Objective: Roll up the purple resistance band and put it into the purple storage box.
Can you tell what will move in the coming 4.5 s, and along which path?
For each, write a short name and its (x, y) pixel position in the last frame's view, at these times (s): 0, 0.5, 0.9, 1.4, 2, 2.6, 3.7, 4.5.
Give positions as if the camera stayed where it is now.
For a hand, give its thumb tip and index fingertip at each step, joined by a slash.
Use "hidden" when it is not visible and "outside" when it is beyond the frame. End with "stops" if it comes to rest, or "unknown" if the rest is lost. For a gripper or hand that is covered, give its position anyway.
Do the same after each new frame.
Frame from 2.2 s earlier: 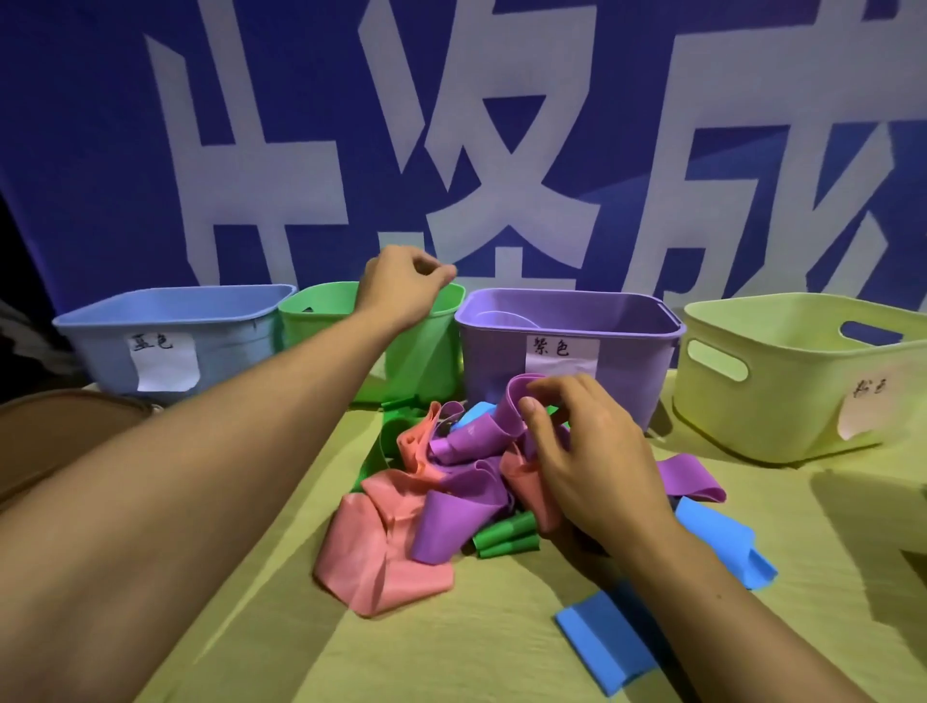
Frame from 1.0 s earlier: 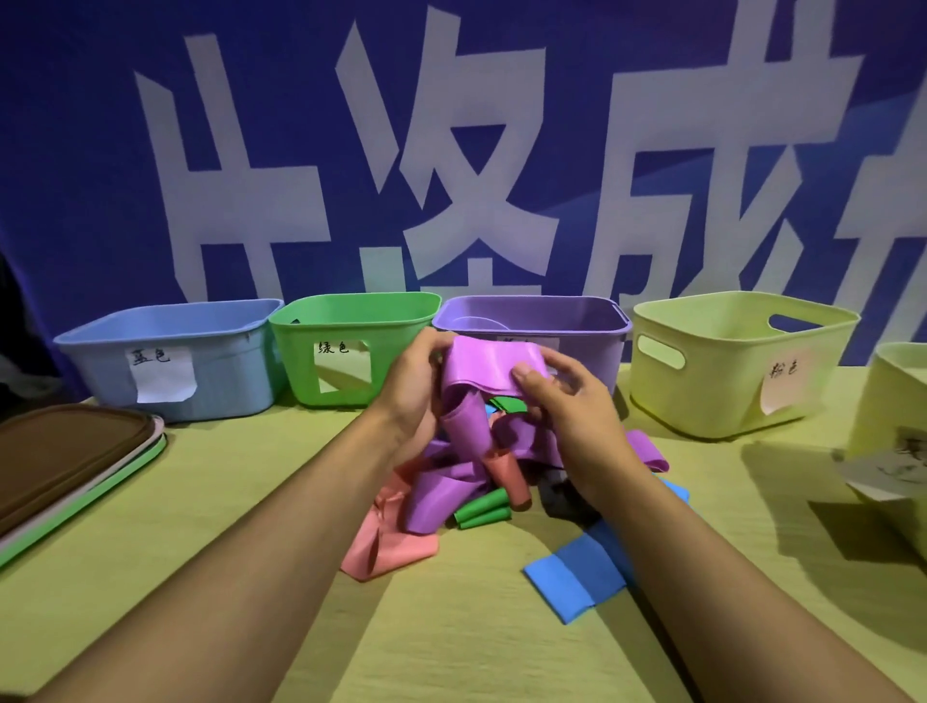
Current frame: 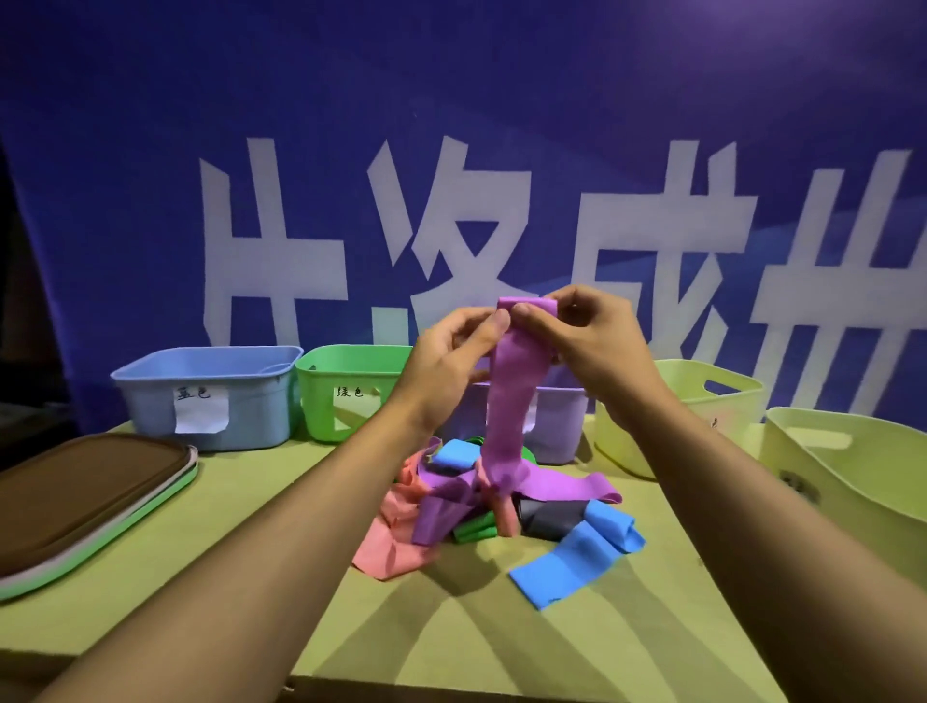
purple resistance band: (511, 388) (533, 420) (548, 434) (499, 468) (500, 424) (515, 487) (516, 512) (520, 519)
left hand: (498, 320)/(509, 322) (548, 497)/(545, 482) (461, 515)/(468, 501) (487, 376)/(480, 356) (477, 277)/(474, 264) (510, 359)/(511, 346) (506, 384)/(503, 387) (508, 407)/(509, 396)
right hand: (516, 305)/(533, 320) (548, 267)/(557, 279) (646, 337)/(649, 355) (546, 495)/(555, 465) (503, 488)/(494, 514) (493, 589)/(569, 600) (533, 396)/(525, 399) (532, 394)/(524, 398)

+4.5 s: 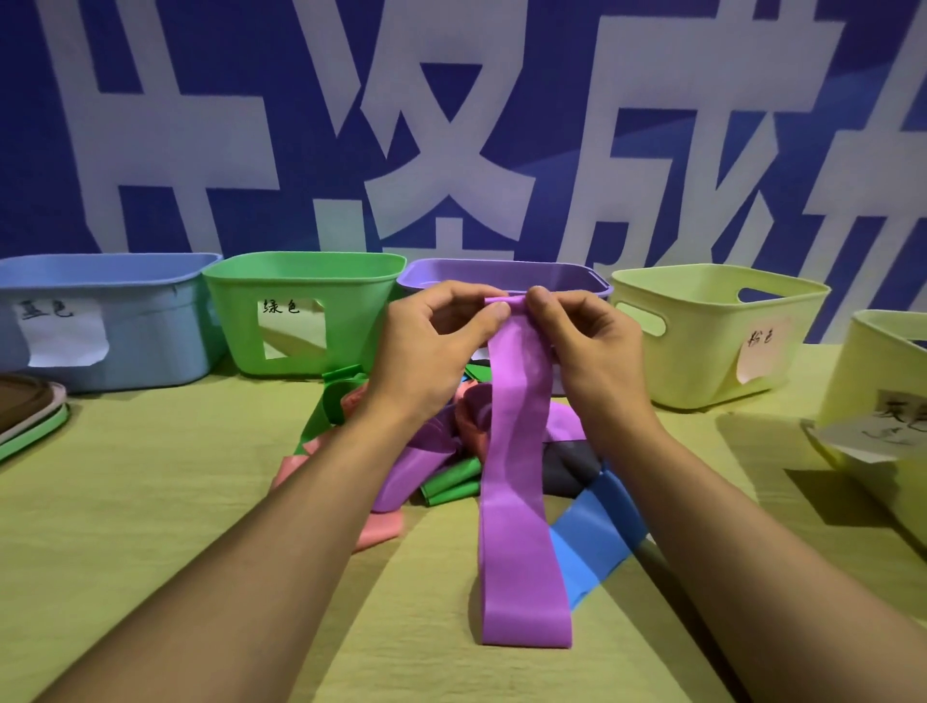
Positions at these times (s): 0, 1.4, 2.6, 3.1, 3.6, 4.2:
purple resistance band: (517, 471) (514, 472) (513, 462) (505, 449) (504, 436) (532, 419)
left hand: (499, 314)/(500, 297) (510, 335)/(504, 311) (516, 343)/(509, 329) (510, 300)/(513, 335) (509, 313)/(514, 338) (512, 346)/(507, 336)
right hand: (534, 294)/(523, 302) (515, 302)/(505, 340) (521, 298)/(507, 353) (515, 322)/(502, 332) (544, 293)/(496, 348) (523, 305)/(509, 353)

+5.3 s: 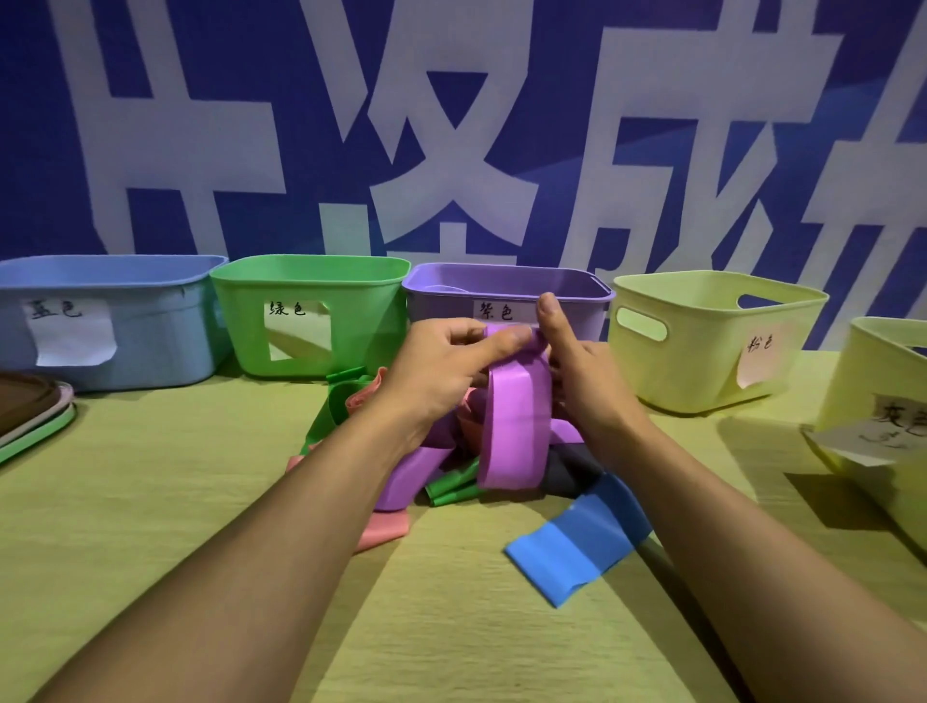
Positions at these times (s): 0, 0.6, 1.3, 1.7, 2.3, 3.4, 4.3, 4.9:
purple resistance band: (517, 409) (523, 396) (512, 380) (507, 371) (497, 375) (517, 349) (500, 345) (497, 318)
left hand: (525, 336)/(523, 346) (534, 354)/(516, 330) (519, 360)/(515, 343) (514, 344)/(515, 331) (508, 319)/(507, 363) (509, 347)/(521, 323) (501, 336)/(512, 340) (501, 317)/(505, 324)
right hand: (538, 296)/(504, 364) (528, 299)/(515, 348) (525, 328)/(513, 324) (514, 342)/(513, 313) (503, 354)/(501, 318) (520, 323)/(499, 347) (518, 344)/(499, 328) (523, 307)/(489, 320)

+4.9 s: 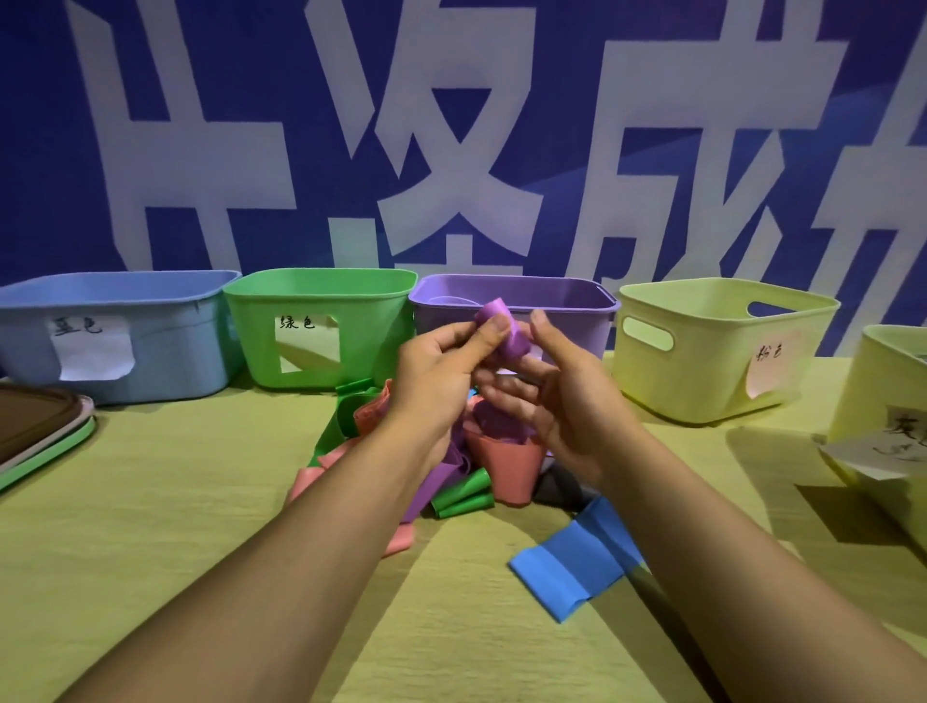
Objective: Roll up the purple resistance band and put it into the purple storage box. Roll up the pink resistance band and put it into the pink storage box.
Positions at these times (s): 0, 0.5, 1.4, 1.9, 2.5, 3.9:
purple resistance band: (501, 330) (488, 259) hidden hidden hidden hidden
pink resistance band: (508, 465) (508, 465) (508, 465) (507, 461) (526, 365) (433, 365)
left hand: (505, 330)/(509, 337) (496, 261)/(488, 266) (497, 307)/(501, 310) (506, 423)/(496, 411) (543, 402)/(543, 320) (350, 310)/(345, 305)
right hand: (527, 320)/(494, 333) (556, 322)/(544, 341) (517, 364)/(525, 386) (514, 435)/(513, 427) (551, 317)/(542, 346) (530, 412)/(525, 418)

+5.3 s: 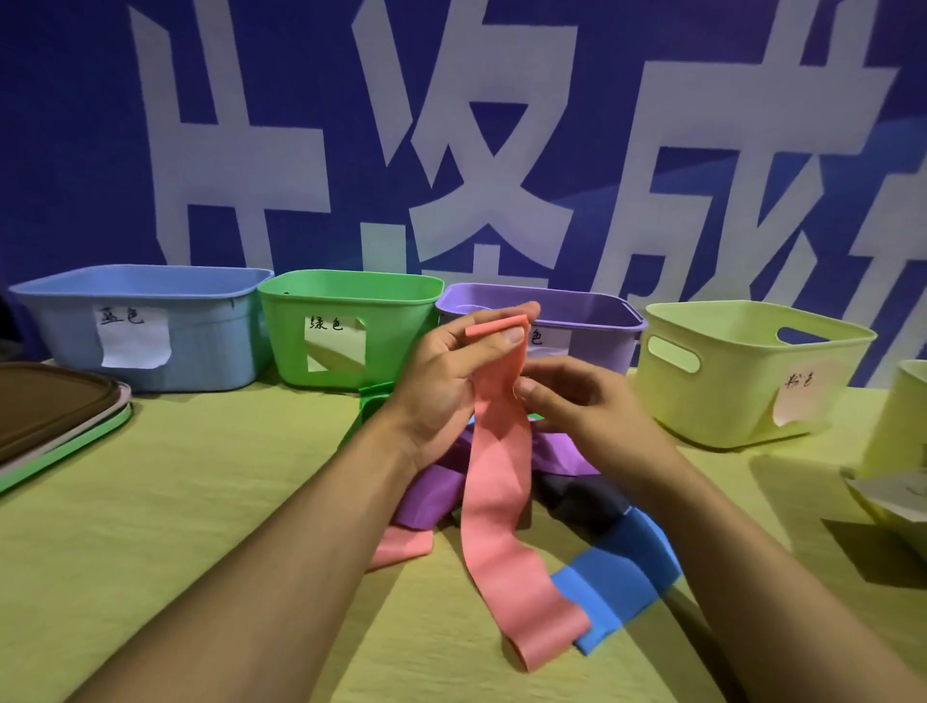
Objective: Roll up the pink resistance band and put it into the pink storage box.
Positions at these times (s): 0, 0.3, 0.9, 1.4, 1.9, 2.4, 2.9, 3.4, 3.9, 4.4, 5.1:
pink resistance band: (494, 500) (503, 499) (509, 498) (511, 501) (511, 498) (500, 500) (501, 498) (505, 500) (503, 499) (506, 498) (530, 487)
left hand: (520, 339)/(530, 317) (527, 348)/(550, 329) (529, 365)/(534, 325) (523, 343)/(525, 333) (530, 346)/(532, 341) (529, 336)/(534, 351) (521, 349)/(526, 332) (529, 369)/(535, 341) (522, 335)/(530, 354) (526, 353)/(529, 348) (527, 350)/(530, 358)
right hand: (518, 385)/(507, 372) (533, 363)/(516, 352) (548, 354)/(536, 352) (547, 360)/(533, 358) (545, 357)/(530, 366) (553, 341)/(540, 360) (562, 336)/(541, 361) (553, 346)/(539, 362) (543, 360)/(539, 347) (551, 348)/(538, 373) (543, 364)/(540, 349)

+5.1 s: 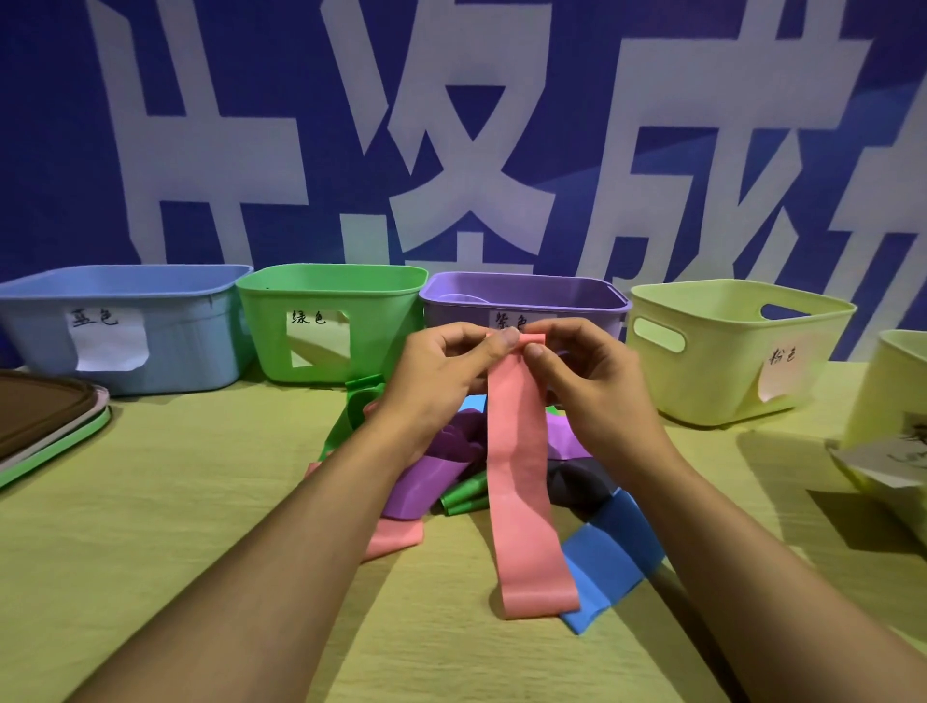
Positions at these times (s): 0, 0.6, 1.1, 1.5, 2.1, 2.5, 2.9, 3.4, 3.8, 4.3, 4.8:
pink resistance band: (519, 473) (530, 469) (515, 442) (515, 441) (517, 437) (510, 431) (515, 424) (518, 423) (514, 411) (519, 395) (527, 394)
left hand: (512, 335)/(515, 343) (521, 355)/(520, 335) (510, 326)/(517, 352) (516, 342)/(517, 345) (515, 334)/(518, 341) (517, 319)/(533, 346) (519, 340)/(539, 349) (525, 351)/(536, 359) (512, 317)/(547, 346) (519, 340)/(542, 347) (528, 352)/(538, 357)
right hand: (528, 348)/(524, 333) (536, 334)/(527, 352) (525, 347)/(521, 335) (550, 322)/(520, 352) (530, 343)/(517, 346) (516, 355)/(513, 335) (550, 319)/(515, 359) (532, 330)/(521, 366) (521, 345)/(518, 353) (547, 321)/(517, 345) (540, 327)/(519, 363)

